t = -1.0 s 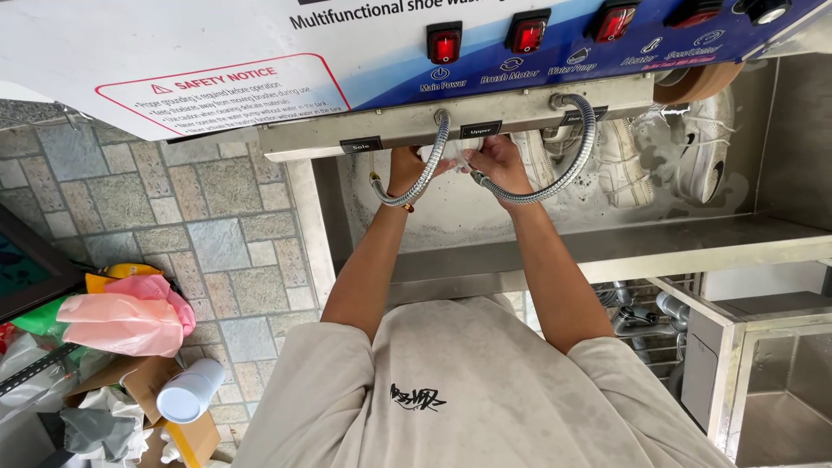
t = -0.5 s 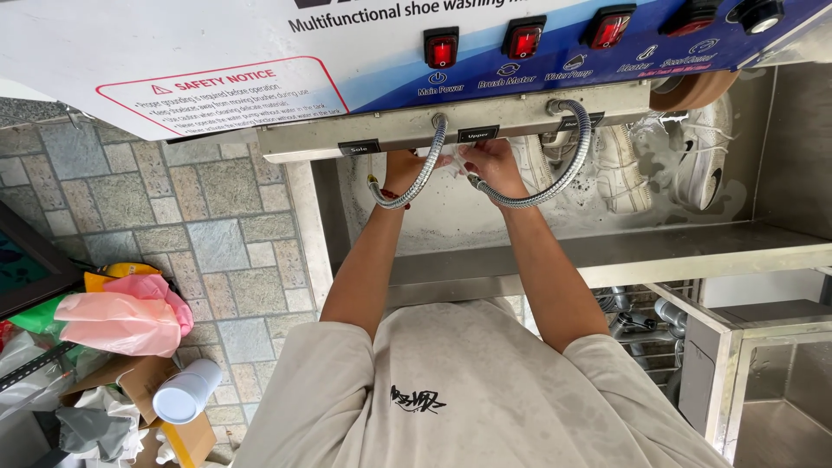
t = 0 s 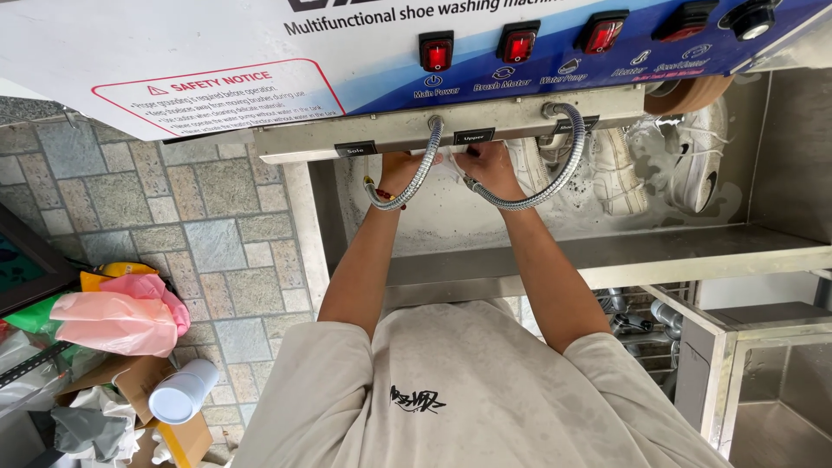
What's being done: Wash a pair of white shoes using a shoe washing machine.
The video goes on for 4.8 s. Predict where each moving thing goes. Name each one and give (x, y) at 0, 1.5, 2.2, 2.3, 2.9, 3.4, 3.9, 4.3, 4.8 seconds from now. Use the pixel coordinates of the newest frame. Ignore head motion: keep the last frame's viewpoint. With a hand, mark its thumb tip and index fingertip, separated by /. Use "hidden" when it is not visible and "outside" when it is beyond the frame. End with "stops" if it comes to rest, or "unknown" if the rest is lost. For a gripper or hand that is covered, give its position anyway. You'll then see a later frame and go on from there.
white sneaker with black swoosh: (446, 155) (455, 186) (469, 188) (470, 191) (463, 196) (459, 190) (463, 185) (477, 187) (488, 183)
left hand: (443, 159)/(427, 128) (435, 150)/(429, 135) (420, 162)/(409, 173) (420, 156)/(409, 166) (425, 136)/(440, 135) (416, 139)/(435, 133) (409, 136)/(423, 131) (419, 137)/(439, 134) (428, 135)/(449, 134)
right hand: (458, 158)/(462, 160) (460, 174)/(469, 159) (466, 197)/(468, 181) (485, 181)/(491, 165) (469, 192)/(476, 156) (457, 188)/(478, 141) (457, 191)/(481, 149) (505, 191)/(498, 170) (525, 171)/(508, 174)

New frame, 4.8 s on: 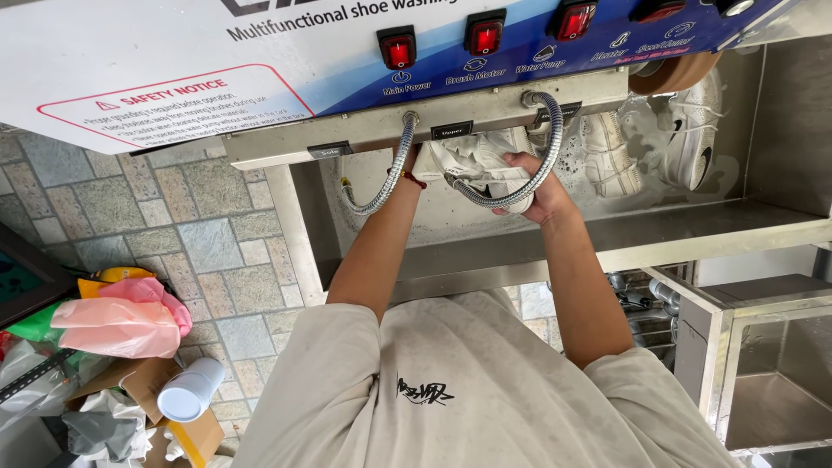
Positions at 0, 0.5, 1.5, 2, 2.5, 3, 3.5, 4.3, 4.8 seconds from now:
white sneaker with black swoosh: (477, 169) (475, 180) (474, 192) (467, 191) (467, 192) (451, 188) (436, 186) (429, 177) (429, 173)
left hand: (415, 121)/(437, 119) (415, 123)/(423, 115) (436, 127)/(443, 131) (434, 121)/(434, 128) (439, 129)/(438, 124) (405, 134)/(420, 131) (398, 123)/(399, 117) (401, 153)/(416, 145) (400, 138)/(409, 130)
right hand: (512, 156)/(496, 159) (505, 177)/(471, 175) (506, 200)/(469, 199) (496, 194)/(461, 197) (493, 202)/(460, 202) (481, 204)/(450, 205) (450, 153)/(455, 134) (461, 126)/(459, 118) (469, 127)/(469, 111)

